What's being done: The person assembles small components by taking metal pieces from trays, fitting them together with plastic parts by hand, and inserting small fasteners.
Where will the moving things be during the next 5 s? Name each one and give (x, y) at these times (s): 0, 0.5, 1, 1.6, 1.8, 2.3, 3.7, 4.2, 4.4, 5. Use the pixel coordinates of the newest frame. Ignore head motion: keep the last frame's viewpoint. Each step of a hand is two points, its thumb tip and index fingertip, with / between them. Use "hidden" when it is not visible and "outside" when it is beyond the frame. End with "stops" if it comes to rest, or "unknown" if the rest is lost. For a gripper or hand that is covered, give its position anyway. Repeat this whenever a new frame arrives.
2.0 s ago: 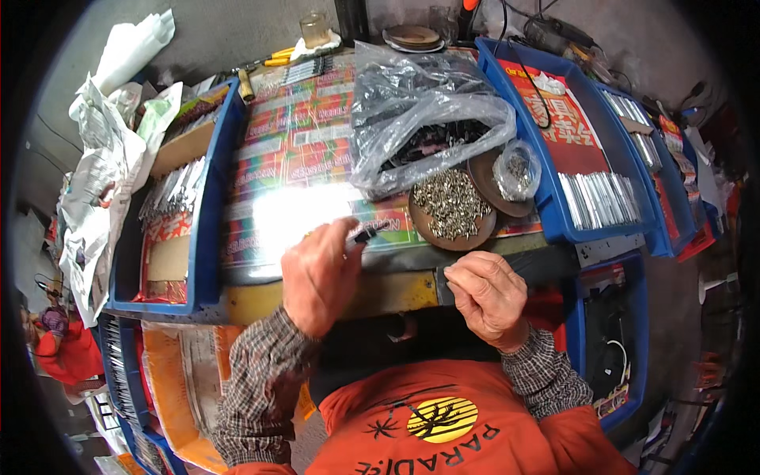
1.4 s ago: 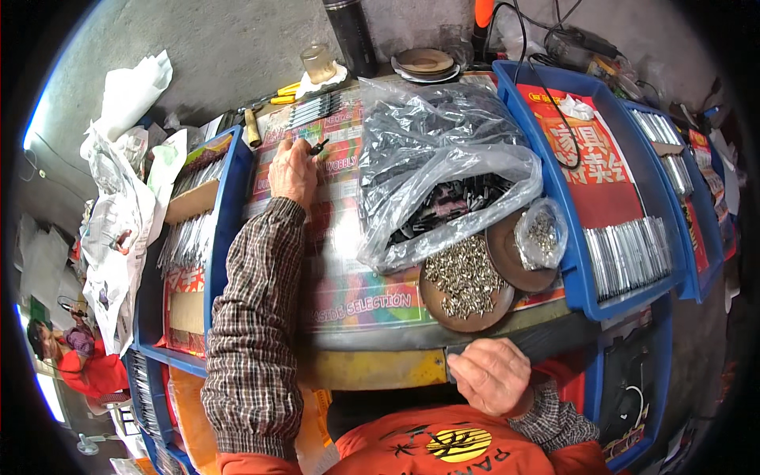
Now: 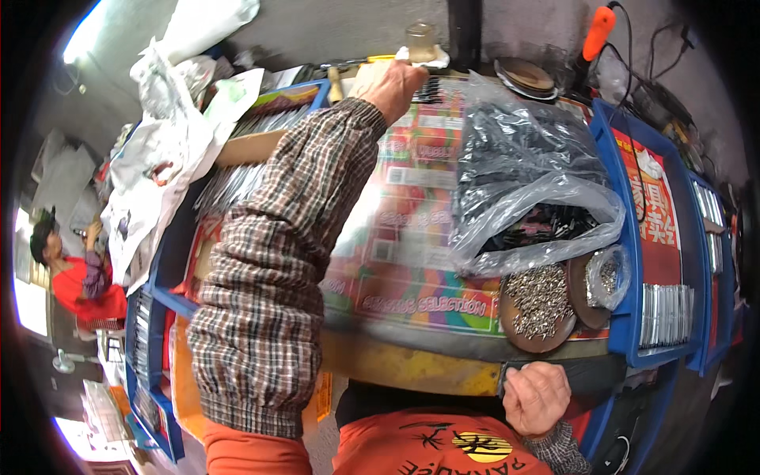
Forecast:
thin silver metal strip: hidden hidden hidden hidden (245, 227) (212, 205) (466, 409) (474, 411) (474, 412) (477, 404)
silver metal channel strip: hidden hidden hidden hidden hidden (648, 285) (488, 414) (482, 412) (482, 413) (483, 405)
left hand: (405, 85)/(412, 83) (275, 184)/(272, 188) (278, 258)/(275, 251) (251, 238)/(248, 240) (246, 234)/(248, 228) (210, 219)/(207, 201) (468, 409)/(474, 398) (475, 409)/(483, 401) stops
right hand: (505, 385)/(510, 371) (515, 367)/(518, 358) (526, 359)/(526, 353) (649, 329)/(654, 324) (665, 290)/(666, 282) (651, 285)/(654, 277) (480, 418)/(482, 384) (472, 416)/(479, 380) (473, 417)/(479, 381) (472, 411)/(478, 372)

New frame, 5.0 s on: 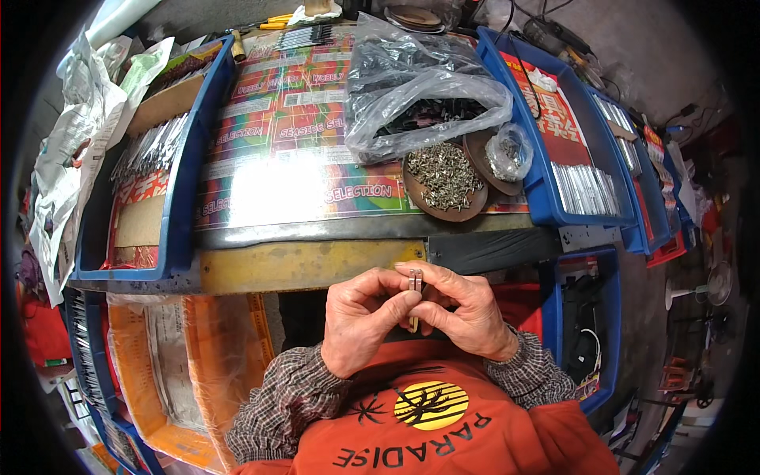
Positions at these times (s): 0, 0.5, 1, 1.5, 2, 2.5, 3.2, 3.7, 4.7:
thin silver metal strip: (412, 297) (429, 300) (406, 262) (389, 262) (387, 261) (393, 279) (414, 305) (410, 321) (410, 333)
silver metal channel strip: (419, 297) (434, 298) (410, 262) (392, 263) (389, 263) (397, 282) (417, 308) (413, 323) (411, 335)
small black plastic head: hidden hidden hidden hidden (429, 124) (443, 248) (438, 287) (433, 310) (422, 328)
left hand: (411, 296)/(416, 287) (424, 311)/(424, 296) (402, 273)/(403, 256) (381, 270)/(383, 255) (378, 270)/(381, 257) (387, 286)/(388, 277) (411, 314)/(413, 299) (412, 326)/(417, 309) (407, 339)/(411, 326)
right hand: (409, 309)/(399, 260) (434, 307)/(428, 296) (420, 245)/(424, 236) (417, 123)/(417, 125) (437, 126)/(432, 114) (449, 246)/(449, 231) (455, 283)/(444, 273) (450, 298)/(435, 294) (420, 338)/(417, 320)

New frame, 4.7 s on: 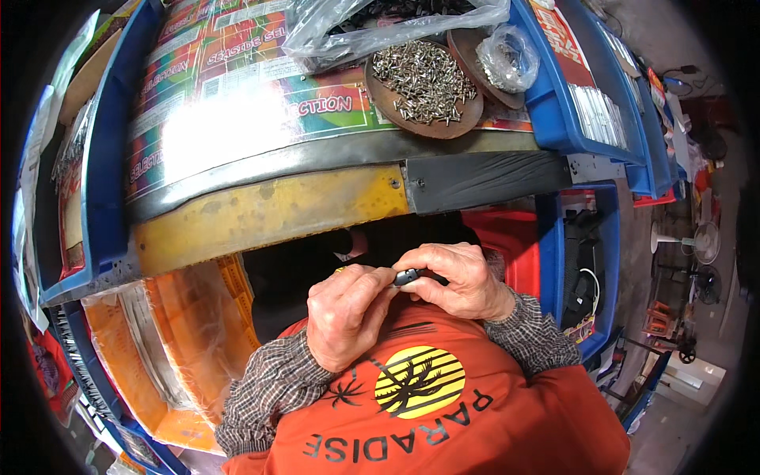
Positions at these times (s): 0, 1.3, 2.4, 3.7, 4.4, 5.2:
thin silver metal strip: (392, 284) (395, 287) (375, 246) (379, 259) (377, 252) hidden
silver metal channel strip: (393, 286) (396, 290) (376, 249) (381, 262) (379, 254) hidden
small black plastic head: (406, 277) (408, 283) (393, 240) (395, 254) (394, 246) (398, 254)
small metal rivet: hidden hidden hidden (454, 143) (463, 156) (399, 246)
left hand: (389, 291)/(392, 275) (390, 294)/(393, 279) (369, 256)/(373, 238) (373, 267)/(374, 253) (373, 261)/(373, 246) (386, 267)/(384, 252)
right hand: (405, 288)/(400, 267) (408, 288)/(402, 277) (468, 158)/(475, 132) (466, 144)/(472, 136) (471, 155)/(474, 145) (404, 252)/(413, 235)

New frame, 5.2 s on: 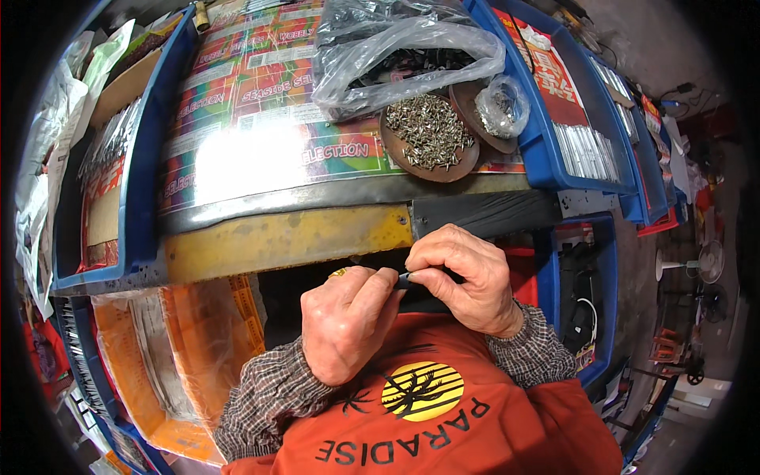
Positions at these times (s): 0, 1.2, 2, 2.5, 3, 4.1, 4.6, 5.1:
thin silver metal strip: hidden (384, 270) (383, 272) hidden hidden (260, 37) (271, 16) hidden
silver metal channel strip: hidden (385, 273) (384, 275) hidden hidden (261, 39) (272, 18) hidden
small black plastic head: (404, 280) (397, 266) (397, 268) (398, 277) (393, 273) (275, 32) (287, 13) (298, 11)
small metal rivet: hidden (450, 170) (439, 203) (403, 274) (396, 269) hidden hidden hidden
left hand: (393, 292)/(391, 278) (373, 282)/(379, 264) (377, 282)/(378, 268) (389, 289)/(387, 275) (382, 287)/(384, 270) (259, 43)/(260, 35) (266, 16)/(273, 12) (273, 15)/(281, 11)
right hand: (409, 278)/(417, 263) (446, 194)/(455, 163) (447, 204)/(452, 197) (408, 278)/(414, 264) (407, 282)/(406, 270) (427, 237)/(430, 215) (426, 251)/(423, 230) (429, 244)/(429, 222)

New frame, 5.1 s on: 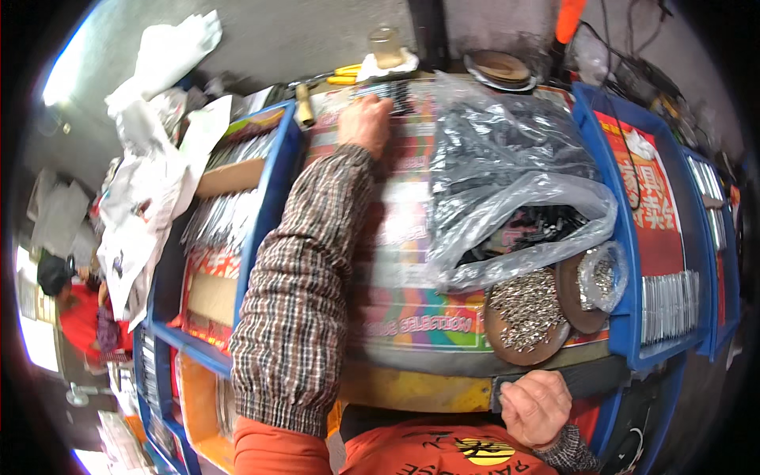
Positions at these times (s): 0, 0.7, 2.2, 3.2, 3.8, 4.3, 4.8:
thin silver metal strip: hidden hidden hidden (294, 321) (347, 345) (379, 377) (460, 428)
silver metal channel strip: hidden hidden hidden (661, 274) (668, 264) (687, 287) (544, 416)
left hand: (376, 115)/(384, 110) (242, 240)/(242, 243) (225, 255)/(228, 251) (287, 328)/(284, 327) (338, 358)/(333, 361) (376, 388)/(370, 387) (461, 432)/(463, 421)
right hand: (502, 396)/(505, 385) (520, 372)/(519, 366) (514, 372)/(513, 369) (659, 276)/(664, 259) (662, 270)/(671, 255) (675, 300)/(681, 300) (518, 428)/(539, 422)

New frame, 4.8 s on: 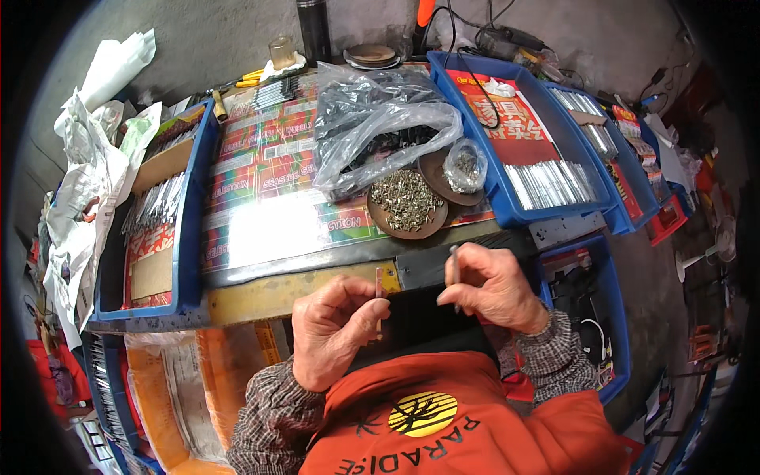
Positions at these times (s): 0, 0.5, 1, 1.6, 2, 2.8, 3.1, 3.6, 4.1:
thin silver metal strip: (379, 299) (392, 313) (394, 311) (388, 307) (399, 329) (380, 283) (361, 279) (363, 277) (353, 288)
silver metal channel strip: (456, 278) (406, 309) (402, 308) (394, 304) (404, 326) (384, 285) (364, 281) (366, 280) (356, 289)
small black plastic head: hidden hidden hidden hidden hidden hidden hidden (410, 134) (389, 189)
left hand: (381, 303)/(379, 293) (392, 310)/(393, 300) (392, 311)/(395, 301) (388, 305)/(393, 299) (398, 336)/(402, 332) (373, 293)/(371, 283) (356, 290)/(355, 278) (356, 292)/(352, 279) (349, 297)/(345, 286)
right hand: (438, 297)/(455, 285) (393, 329)/(385, 282) (390, 329)/(384, 282) (387, 325)/(378, 278) (402, 323)/(396, 314) (408, 194)/(412, 189) (410, 140)/(420, 137) (408, 141)/(416, 133) (385, 199)/(389, 181)

